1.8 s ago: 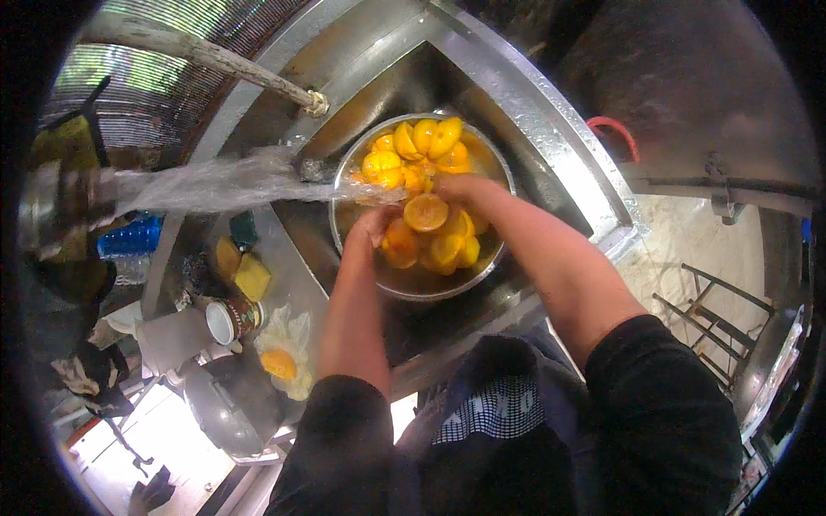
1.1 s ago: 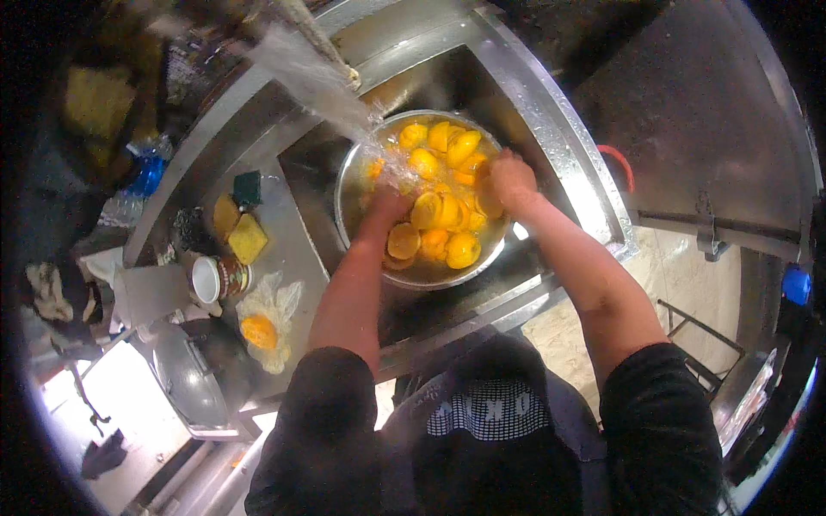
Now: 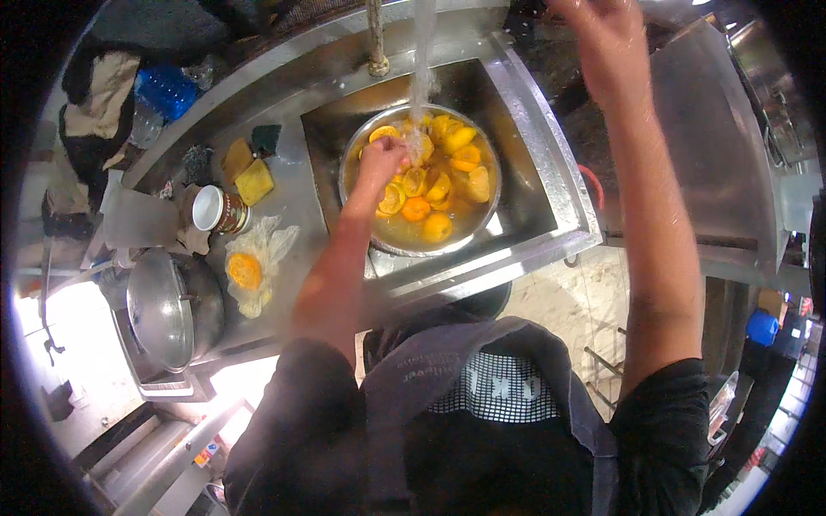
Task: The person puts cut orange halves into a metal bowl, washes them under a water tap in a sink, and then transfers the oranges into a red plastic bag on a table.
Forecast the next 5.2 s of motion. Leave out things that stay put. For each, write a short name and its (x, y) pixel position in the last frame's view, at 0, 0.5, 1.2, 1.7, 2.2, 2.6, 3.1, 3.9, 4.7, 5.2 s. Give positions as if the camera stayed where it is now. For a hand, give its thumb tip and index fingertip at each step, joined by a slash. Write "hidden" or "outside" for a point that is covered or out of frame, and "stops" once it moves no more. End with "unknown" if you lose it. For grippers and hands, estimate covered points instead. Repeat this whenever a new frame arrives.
hollow orange half: hidden hidden hidden hidden hidden (463, 132) (457, 157) (438, 163) (418, 160) (440, 148)
small orange scrap: hidden hidden hidden hidden hidden hidden hidden (306, 202) (256, 214) (256, 214)
left hand: (407, 150)/(409, 151) (412, 124)/(419, 126) (388, 146)/(374, 140) (412, 161)/(404, 148) (469, 148)/(471, 142) (450, 133)/(453, 136) (445, 162)/(446, 155) (313, 197)/(310, 194) (407, 174)/(400, 170) (408, 173)/(406, 170)

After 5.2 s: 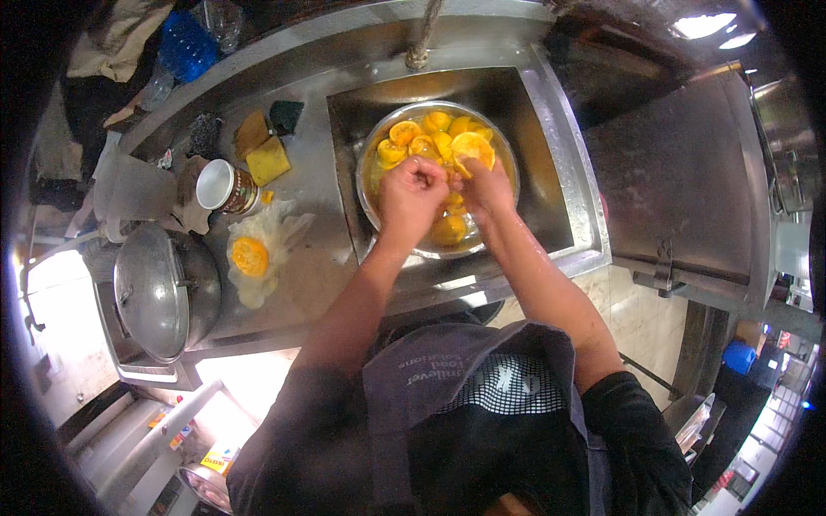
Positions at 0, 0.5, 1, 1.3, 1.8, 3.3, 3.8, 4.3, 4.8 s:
round metal bowl: (438, 179) (438, 179) (438, 179) (438, 179) (438, 179) (456, 174) (435, 165) (409, 153) (412, 152)
hollow orange half: (471, 152) (447, 190) (488, 195) (492, 171) hidden hidden hidden hidden hidden
left hand: (441, 174)/(439, 171) (432, 190)/(426, 188) (241, 244)/(234, 231) (337, 208)/(339, 198) (421, 166)/(412, 162) (448, 161)/(433, 144) (444, 155)/(432, 147) (434, 149)/(426, 145) (434, 149)/(427, 145)
right hand: (460, 159)/(470, 149) (442, 194)/(447, 174) (487, 194)/(489, 181) (495, 172)/(503, 160) (473, 175)/(482, 158) (530, 181)/(529, 171) (508, 165)/(508, 157) (470, 142)/(473, 142) (469, 143)/(472, 143)

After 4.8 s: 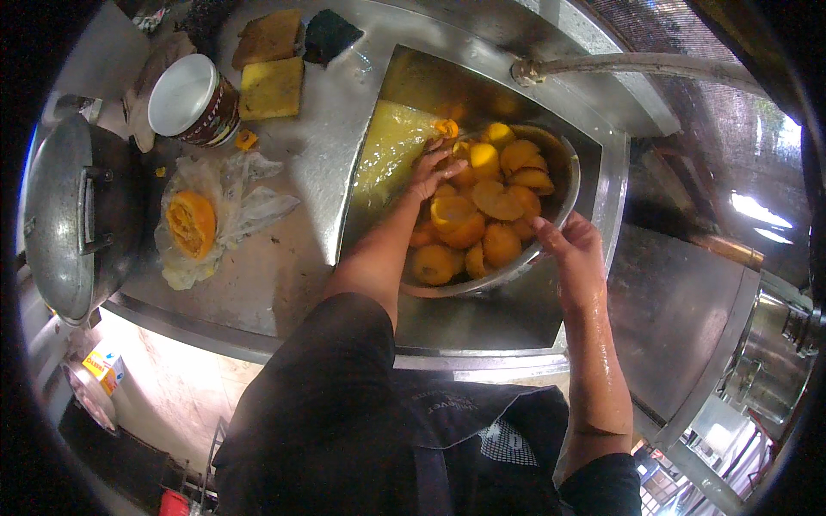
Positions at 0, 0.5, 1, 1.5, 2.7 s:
round metal bowl: (489, 210) (490, 214) (484, 239) (475, 223) (460, 210)
split squeezed orange half: (445, 129) (445, 129) (433, 129) (423, 118) (300, 290)
left hand: (462, 165)/(452, 151) (462, 172)/(453, 156) (456, 153)/(448, 132) (419, 121)/(417, 115) (294, 206)/(307, 195)
right hand: (539, 220)/(537, 217) (538, 234)/(537, 225) (537, 298)/(541, 289) (527, 287)/(532, 288) (365, 205)/(351, 188)

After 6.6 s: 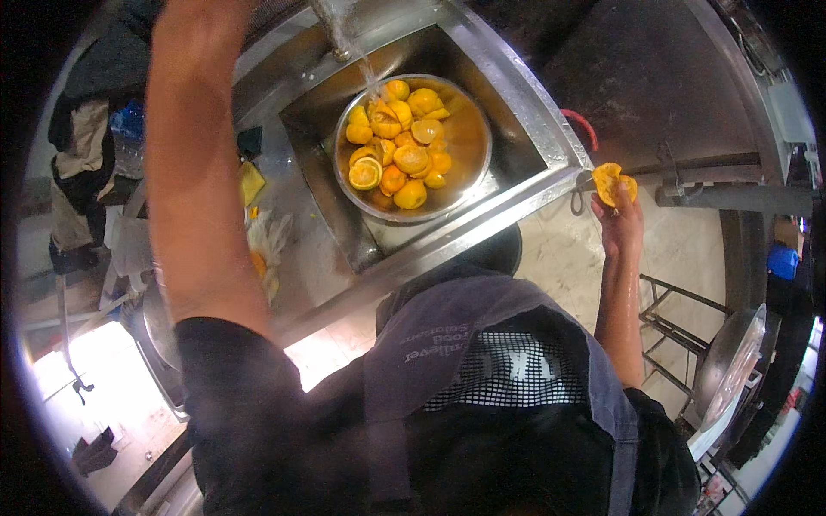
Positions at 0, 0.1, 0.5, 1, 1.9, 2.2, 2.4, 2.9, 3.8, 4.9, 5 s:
split squeezed orange half: (613, 184) (615, 185) (606, 179) (541, 158) (556, 135) (552, 113) (565, 124) (585, 133) (550, 133) (535, 146) (540, 142)
right hand: (625, 184)/(615, 179) (626, 186)/(617, 183) (620, 179)/(607, 173) (548, 157)/(540, 147) (560, 131)/(556, 124) (571, 120)/(561, 110) (565, 122)/(556, 112) (599, 128)/(589, 123) (551, 122)/(550, 114) (544, 122)/(537, 115) (554, 123)/(545, 116)

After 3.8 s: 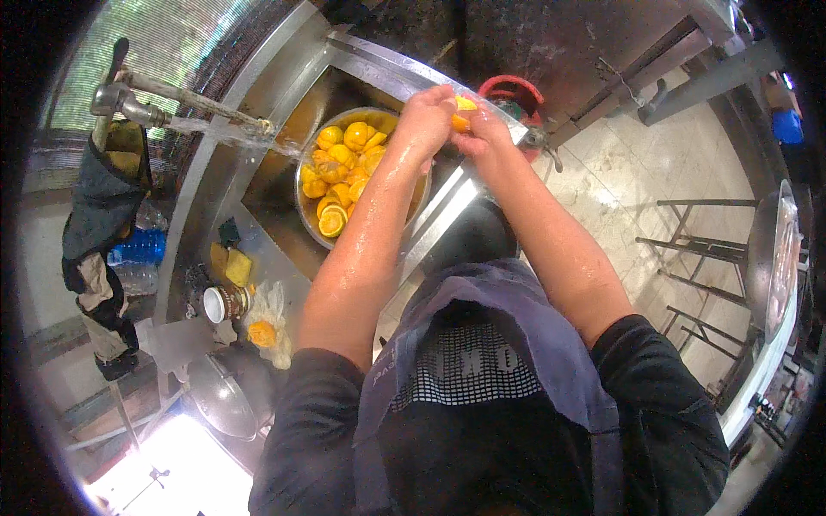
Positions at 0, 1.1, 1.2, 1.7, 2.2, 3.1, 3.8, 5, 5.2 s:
split squeezed orange half: (461, 114) (452, 133) (454, 128) (467, 100) (326, 164) hidden hidden hidden hidden
left hand: (447, 96)/(449, 91) (432, 104)/(435, 96) (464, 116)/(459, 101) (463, 87)/(468, 88) (324, 156)/(320, 152) (274, 158)/(282, 155) (390, 162)/(367, 147) (339, 150)/(335, 159) (345, 149)/(347, 150)
right hand: (462, 101)/(460, 93) (448, 107)/(440, 104) (458, 102)/(447, 101) (479, 73)/(471, 78) (462, 82)/(461, 84) (291, 136)/(295, 133) (417, 158)/(413, 164) (413, 169)/(412, 171) (417, 169)/(417, 170)

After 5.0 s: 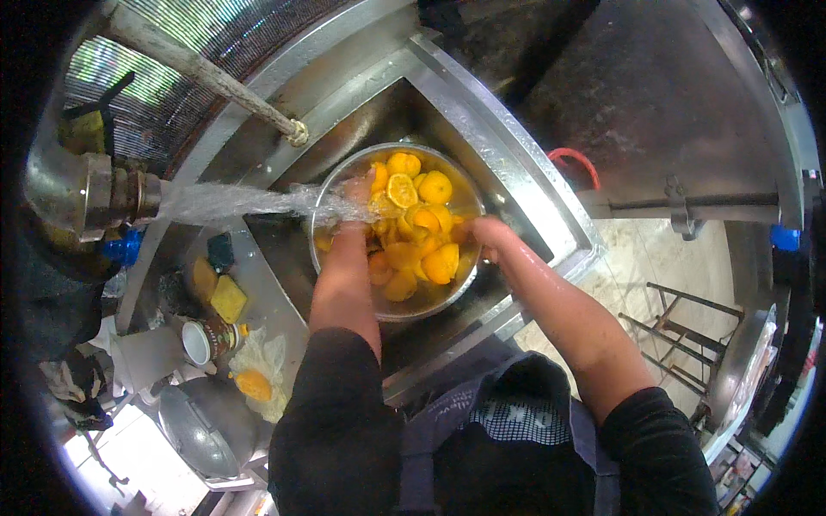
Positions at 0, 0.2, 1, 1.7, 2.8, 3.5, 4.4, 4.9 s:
pulpy orange half: (253, 384) (253, 384) (253, 384) (253, 384) (253, 384) (253, 384) (253, 384) (257, 357)
left hand: (374, 173)/(365, 180) (382, 175)/(382, 174) (338, 204)/(329, 188) (335, 167)/(354, 162) (374, 219)/(387, 216) (395, 217)/(388, 201) (283, 364)/(237, 352) (273, 359)/(246, 342)
right hand: (459, 230)/(456, 230) (465, 233)/(462, 231) (463, 213)/(459, 221) (382, 157)/(372, 166) (381, 229)/(378, 225) (437, 118)/(424, 67) unknown

